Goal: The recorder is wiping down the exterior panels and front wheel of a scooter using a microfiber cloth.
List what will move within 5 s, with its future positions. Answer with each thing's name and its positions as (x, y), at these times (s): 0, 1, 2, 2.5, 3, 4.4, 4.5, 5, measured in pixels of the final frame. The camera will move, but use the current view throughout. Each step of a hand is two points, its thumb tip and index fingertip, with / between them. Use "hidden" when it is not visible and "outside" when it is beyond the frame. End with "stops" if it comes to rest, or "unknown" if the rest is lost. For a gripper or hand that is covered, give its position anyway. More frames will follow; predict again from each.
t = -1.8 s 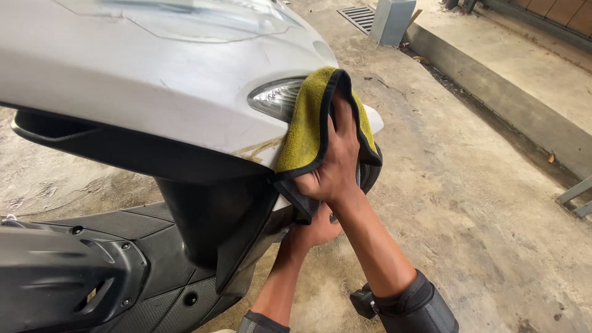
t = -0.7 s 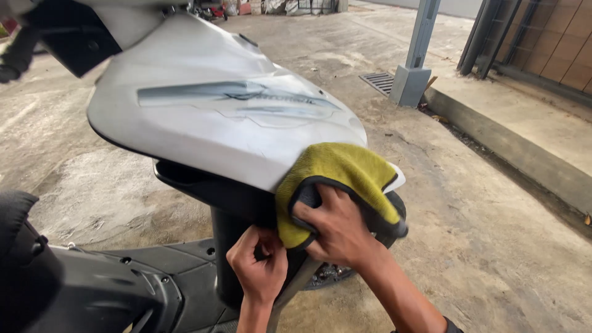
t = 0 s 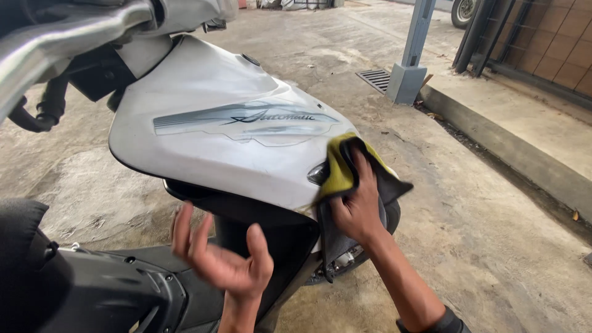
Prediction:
yellow and grey microfiber cloth: (352, 185) (354, 171) (360, 169) (339, 254) (343, 222) (363, 180) (368, 189) (359, 188)
left hand: (252, 224)/(209, 215) (266, 211)/(218, 191) (261, 208)/(220, 191) (262, 212)/(220, 194) (264, 220)/(220, 198) (263, 217)/(220, 198) (264, 216)/(221, 197) (263, 221)/(214, 204)
right hand: (328, 192)/(344, 150) (322, 183)/(316, 147) (346, 157)/(348, 135) (295, 255)/(299, 241) (288, 241)/(293, 209) (359, 173)/(357, 159) (364, 174)/(361, 158) (349, 184)/(350, 168)

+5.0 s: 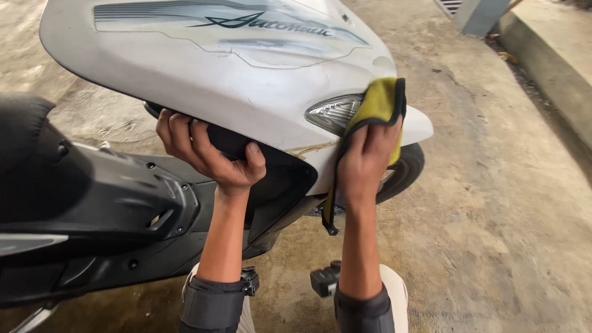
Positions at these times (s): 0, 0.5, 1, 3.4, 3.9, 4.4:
yellow and grey microfiber cloth: (372, 130) (405, 122) (421, 120) (125, 183) (148, 183) (152, 183)
left hand: (254, 144)/(201, 115) (248, 133)/(195, 94) (312, 134)/(254, 113) outside outside outside
right hand: (361, 123)/(368, 105) (396, 113)/(401, 89) (396, 94)/(398, 94) (95, 139)/(120, 121) (113, 141)/(134, 124) (122, 150)/(133, 136)

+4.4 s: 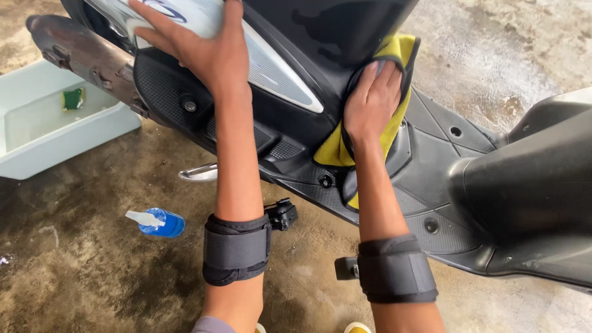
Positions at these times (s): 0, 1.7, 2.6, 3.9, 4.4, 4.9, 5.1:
yellow and grey microfiber cloth: (368, 116) (366, 95) (390, 115) (430, 93) (480, 50) (511, 44) (474, 59)
left hand: outside/(131, 6) (287, 18)/outside (310, 18)/outside (314, 32)/(270, 4) (315, 38)/outside (316, 30)/outside (317, 32)/outside
right hand: (377, 64)/(386, 56) (427, 51)/(401, 23) (401, 56)/(406, 48) (496, 62)/(472, 47) outside (459, 31)/outside (401, 24)/outside

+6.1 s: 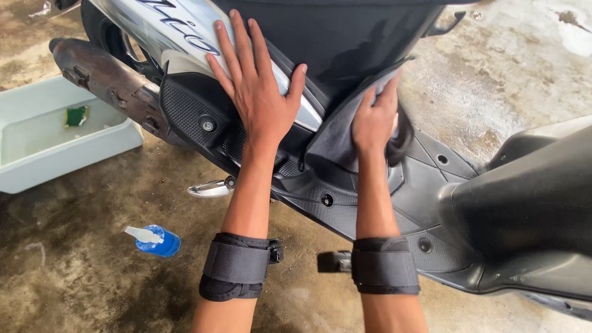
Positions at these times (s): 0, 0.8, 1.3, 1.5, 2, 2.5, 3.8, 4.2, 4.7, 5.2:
yellow and grey microfiber cloth: (363, 130) (353, 179) (532, 157) (538, 167) (390, 186) (407, 193) (397, 126) (396, 124) (410, 87) (388, 98)
left hand: (302, 65)/(249, 21) (301, 70)/(255, 27) (317, 78)/(264, 37) (319, 87)/(263, 40) (334, 115)/(282, 51) (346, 115)/(310, 54) (354, 99)/(296, 43) (344, 92)/(291, 43) (338, 107)/(299, 47) (337, 109)/(293, 48)
right hand: (362, 86)/(408, 63) (322, 189)/(322, 165) outside outside (328, 182)/(365, 154) (404, 170)/(412, 156) (358, 119)/(410, 85) (375, 100)/(408, 82) (357, 83)/(404, 43) (357, 93)/(401, 51)

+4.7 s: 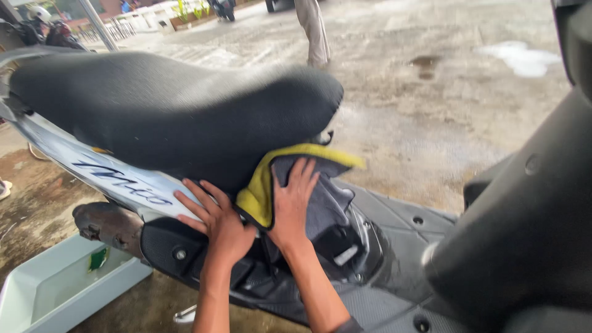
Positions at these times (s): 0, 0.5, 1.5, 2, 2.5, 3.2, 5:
yellow and grey microfiber cloth: (296, 190) (289, 200) (305, 179) (341, 218) outside outside outside
left hand: (254, 217)/(201, 184) (254, 220)/(197, 186) (245, 217)/(184, 174) (262, 234)/(208, 189) (270, 224)/(220, 184) outside/(503, 217) unknown
right hand: (253, 199)/(275, 161) (265, 202)/(281, 164) (274, 172)/(286, 140) (326, 210)/(335, 193) outside outside (555, 222)/(532, 223)

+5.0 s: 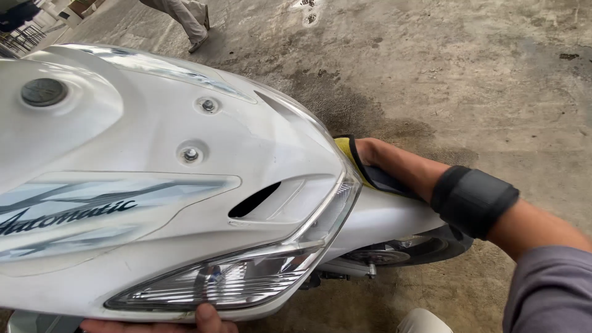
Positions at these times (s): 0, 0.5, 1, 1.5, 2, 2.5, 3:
yellow and grey microfiber cloth: (363, 166) (392, 210) (419, 259) (286, 244) (119, 332) outside outside
right hand: (330, 164)/(323, 166) (351, 224)/(340, 175) (312, 258)/(319, 222) (242, 206)/(267, 169) (63, 314)/(26, 237) (101, 294)/(61, 238) (96, 317)/(60, 254)

